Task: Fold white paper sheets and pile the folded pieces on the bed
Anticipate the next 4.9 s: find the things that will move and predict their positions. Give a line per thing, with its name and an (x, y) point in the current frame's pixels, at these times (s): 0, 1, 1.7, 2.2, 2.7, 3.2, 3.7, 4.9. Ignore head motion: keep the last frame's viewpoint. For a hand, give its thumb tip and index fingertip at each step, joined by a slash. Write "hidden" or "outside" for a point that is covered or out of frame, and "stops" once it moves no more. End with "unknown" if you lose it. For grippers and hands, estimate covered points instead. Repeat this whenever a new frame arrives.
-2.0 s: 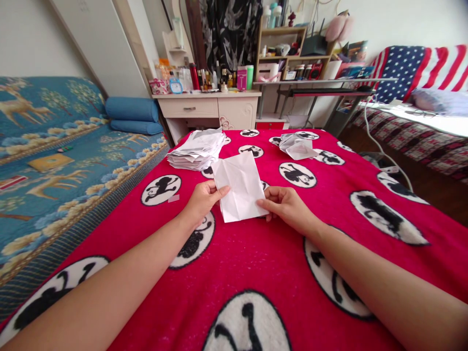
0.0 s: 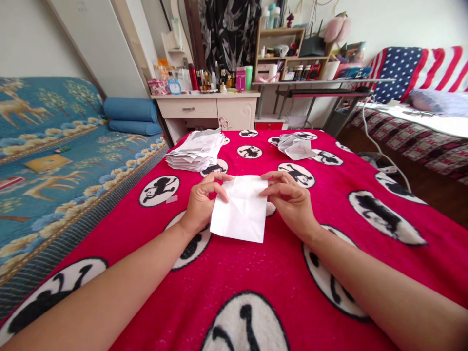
white paper sheet: (240, 208) (247, 204) (256, 210) (249, 218) (254, 220) (253, 217) (253, 218) (253, 221)
left hand: (235, 199)/(228, 202) (231, 196)/(232, 195) (236, 194)/(237, 192) (237, 205)/(237, 198) (234, 214)/(244, 212) (235, 206)/(235, 202) (237, 204)/(236, 205) (235, 216)/(232, 212)
right hand: (268, 192)/(260, 196) (266, 189)/(260, 179) (270, 190)/(276, 199) (260, 207)/(249, 206) (260, 202)/(255, 200) (257, 200)/(254, 201) (256, 201)/(258, 199) (254, 202)/(247, 196)

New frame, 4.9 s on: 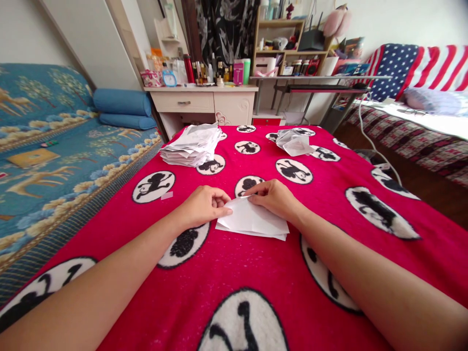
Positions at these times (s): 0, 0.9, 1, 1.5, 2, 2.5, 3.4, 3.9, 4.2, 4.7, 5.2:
white paper sheet: (251, 217) (253, 218) (253, 218) (251, 219) (254, 217) (253, 218) (236, 203) stops
left hand: (232, 212)/(230, 208) (233, 211)/(230, 217) (235, 207)/(229, 213) (235, 213)/(230, 209) (237, 214)/(229, 209) (244, 208)/(237, 209) (231, 207)/(236, 199) (233, 203)/(234, 202) (234, 201)/(233, 199) (235, 202)/(234, 198) (230, 205)/(230, 185)
right hand: (252, 198)/(245, 192) (252, 196)/(249, 197) (251, 197)/(250, 197) (252, 198)/(255, 194) (249, 195)/(258, 192) (253, 180)/(254, 186) (245, 210)/(244, 205) (245, 210)/(245, 206) (245, 210)/(245, 206) (245, 209)/(237, 205) (244, 208)/(237, 209)

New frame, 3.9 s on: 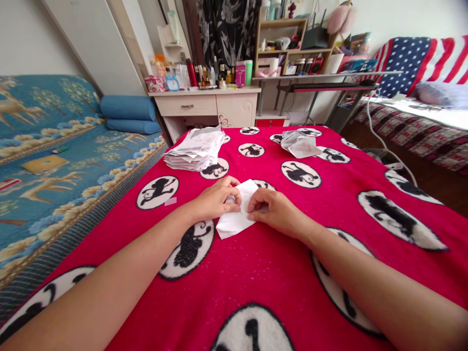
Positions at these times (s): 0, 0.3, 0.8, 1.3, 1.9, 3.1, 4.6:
left hand: (238, 209)/(239, 208) (239, 207)/(238, 205) (240, 208)/(239, 203) (234, 211)/(234, 190) (221, 227)/(232, 198) (228, 217)/(237, 201) (233, 210)/(236, 201)

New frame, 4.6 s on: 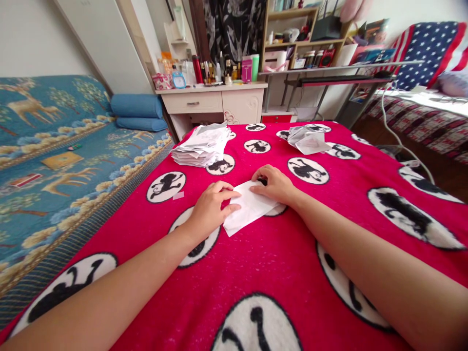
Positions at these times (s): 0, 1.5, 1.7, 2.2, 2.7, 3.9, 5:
white paper sheet: (249, 206) (250, 218) (250, 218) (250, 220) (257, 217) stops
left hand: (238, 206)/(242, 197) (248, 208)/(251, 210) (248, 208)/(251, 211) (244, 211)/(253, 217) (244, 213)/(251, 220) (239, 214)/(252, 220) (236, 217)/(251, 221)
right hand: (252, 188)/(252, 180) (261, 213)/(255, 217) (259, 214)/(254, 216) (258, 215)/(252, 217) (265, 207)/(263, 205) (264, 215)/(266, 213) (248, 196)/(259, 197)

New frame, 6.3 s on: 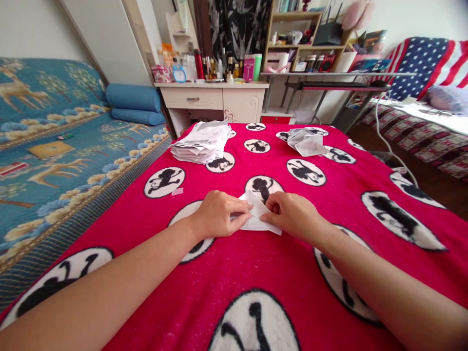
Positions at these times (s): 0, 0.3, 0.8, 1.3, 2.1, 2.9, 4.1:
white paper sheet: (256, 214) (252, 212) (259, 195) (250, 193) (248, 191) (244, 191) (251, 197)
left hand: (248, 217)/(252, 216) (247, 204)/(256, 183) (258, 193)/(253, 189) (254, 196)/(251, 198) (255, 196)/(253, 195) (246, 187)/(248, 184) (239, 186)/(236, 186)
right hand: (264, 216)/(271, 213) (264, 208)/(264, 208) (257, 194)/(262, 183) (265, 196)/(264, 184) (259, 198)/(249, 190) (250, 215)/(244, 204) (264, 196)/(263, 195)

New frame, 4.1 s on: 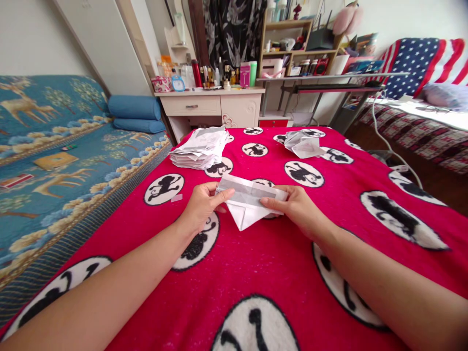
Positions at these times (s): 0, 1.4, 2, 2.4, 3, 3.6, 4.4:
white paper sheet: (249, 201) (256, 210) (257, 210) (256, 209) (255, 208) (256, 207) (259, 207)
left hand: (236, 190)/(234, 191) (236, 207)/(233, 204) (237, 208)/(232, 208) (233, 203)/(232, 207) (232, 201)/(233, 202) (249, 223)/(256, 207) (277, 235)/(258, 214)
right hand: (261, 200)/(261, 198) (270, 226)/(261, 224) (276, 234)/(260, 217) (273, 232)/(256, 216) (270, 235)/(246, 215) (263, 233)/(249, 219) (273, 211)/(272, 202)

